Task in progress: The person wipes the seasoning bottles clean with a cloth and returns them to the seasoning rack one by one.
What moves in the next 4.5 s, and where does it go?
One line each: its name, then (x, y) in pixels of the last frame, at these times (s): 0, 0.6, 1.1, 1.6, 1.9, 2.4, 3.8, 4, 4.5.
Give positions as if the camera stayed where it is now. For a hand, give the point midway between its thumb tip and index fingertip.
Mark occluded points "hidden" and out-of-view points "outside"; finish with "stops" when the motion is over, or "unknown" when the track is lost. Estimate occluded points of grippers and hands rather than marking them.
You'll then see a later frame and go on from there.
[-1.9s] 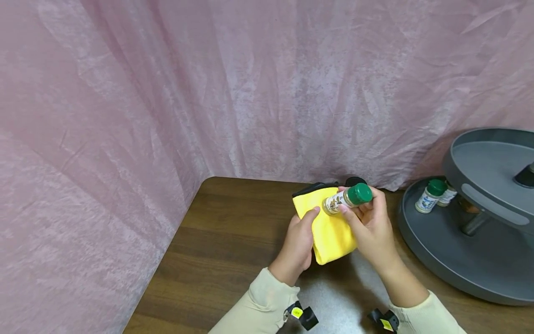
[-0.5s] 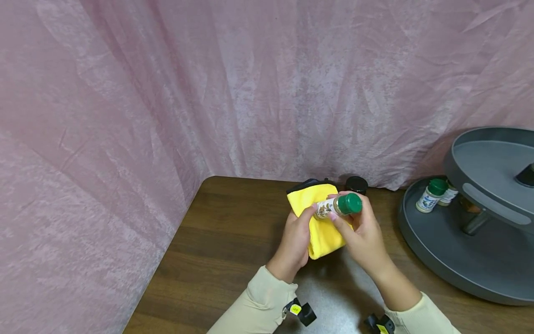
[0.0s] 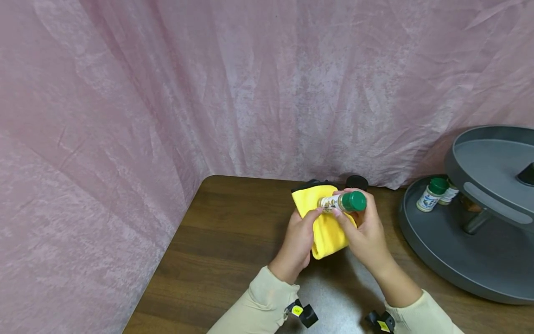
yellow cloth with dark trim: (322, 221) (312, 210) (317, 217) (319, 213) (320, 213) (319, 210) stops
green-capped seasoning bottle: (343, 203) (340, 205) (339, 206) (350, 200) (355, 196) (380, 185) (433, 197) (430, 207) (429, 211)
left hand: (319, 204) (305, 194) (311, 198) (313, 198) (312, 198) (308, 196) (303, 195) stops
right hand: (337, 201) (335, 203) (334, 204) (342, 197) (348, 195) (370, 184) (432, 190) (431, 197) (425, 205)

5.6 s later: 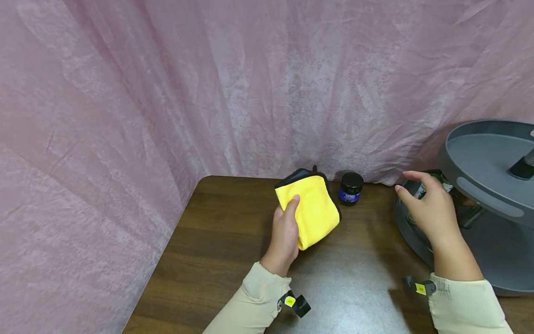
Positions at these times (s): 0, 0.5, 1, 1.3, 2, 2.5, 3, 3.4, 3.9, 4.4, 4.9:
dark jar with blue label and black lid: (350, 188) (350, 188) (350, 188) (350, 188) (351, 188) (351, 192) (353, 195) (344, 200) (323, 211) (327, 210) (330, 207)
left hand: (297, 194) (296, 193) (297, 193) (298, 194) (298, 195) (300, 196) (300, 196) (300, 194) (300, 193) (308, 196) (311, 198)
right hand: (398, 178) (369, 187) (357, 194) (354, 193) (346, 189) (346, 191) (349, 192) (339, 198) (323, 210) (324, 208) (327, 205)

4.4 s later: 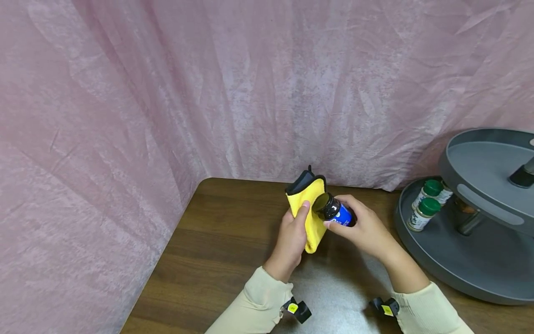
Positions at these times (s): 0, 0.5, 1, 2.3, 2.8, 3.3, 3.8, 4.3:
yellow cloth with dark trim: (307, 210) (311, 206) (314, 200) (312, 212) (315, 203) (315, 200) (309, 205) (311, 208)
dark jar with blue label and black lid: (335, 212) (339, 208) (336, 213) (333, 213) (338, 212) (330, 222) (327, 218) (333, 211)
right hand: (325, 212) (328, 209) (326, 213) (323, 213) (328, 212) (320, 222) (318, 217) (323, 211)

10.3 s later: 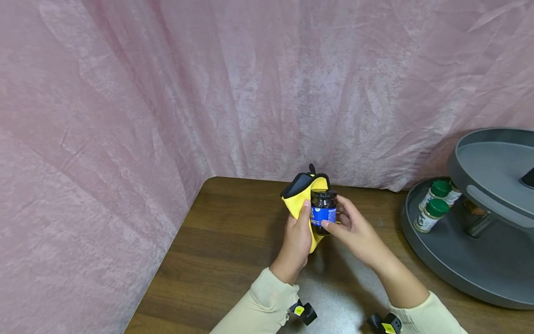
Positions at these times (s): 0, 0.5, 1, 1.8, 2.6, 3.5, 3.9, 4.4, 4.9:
yellow cloth with dark trim: (304, 203) (307, 203) (311, 205) (307, 204) (315, 203) (304, 199) (311, 201) (308, 202) (301, 200)
dark jar with blue label and black lid: (323, 212) (329, 210) (334, 207) (326, 211) (338, 201) (325, 211) (333, 205) (331, 208) (322, 213)
left hand: (309, 198) (314, 202) (319, 205) (314, 201) (320, 205) (310, 199) (317, 202) (314, 201) (307, 199)
right hand: (323, 209) (330, 205) (333, 203) (327, 207) (339, 198) (325, 208) (334, 202) (329, 205) (324, 210)

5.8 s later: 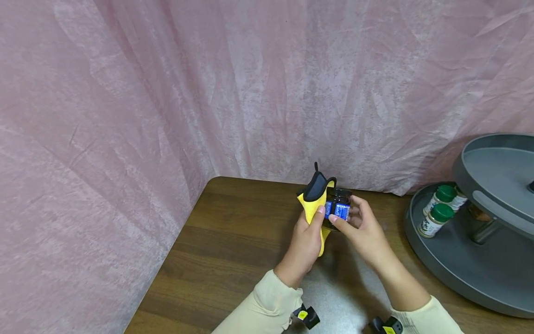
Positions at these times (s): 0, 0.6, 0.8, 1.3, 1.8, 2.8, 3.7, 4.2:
yellow cloth with dark trim: (315, 205) (301, 203) (303, 202) (312, 206) (308, 206) (312, 206) (312, 207) (316, 210)
dark jar with blue label and black lid: (338, 209) (322, 214) (324, 213) (335, 205) (329, 209) (334, 206) (336, 213) (344, 207)
left hand: (321, 204) (305, 197) (309, 199) (319, 204) (313, 201) (319, 205) (317, 203) (319, 200)
right hand: (337, 205) (323, 213) (324, 212) (334, 204) (327, 208) (333, 206) (328, 212) (337, 206)

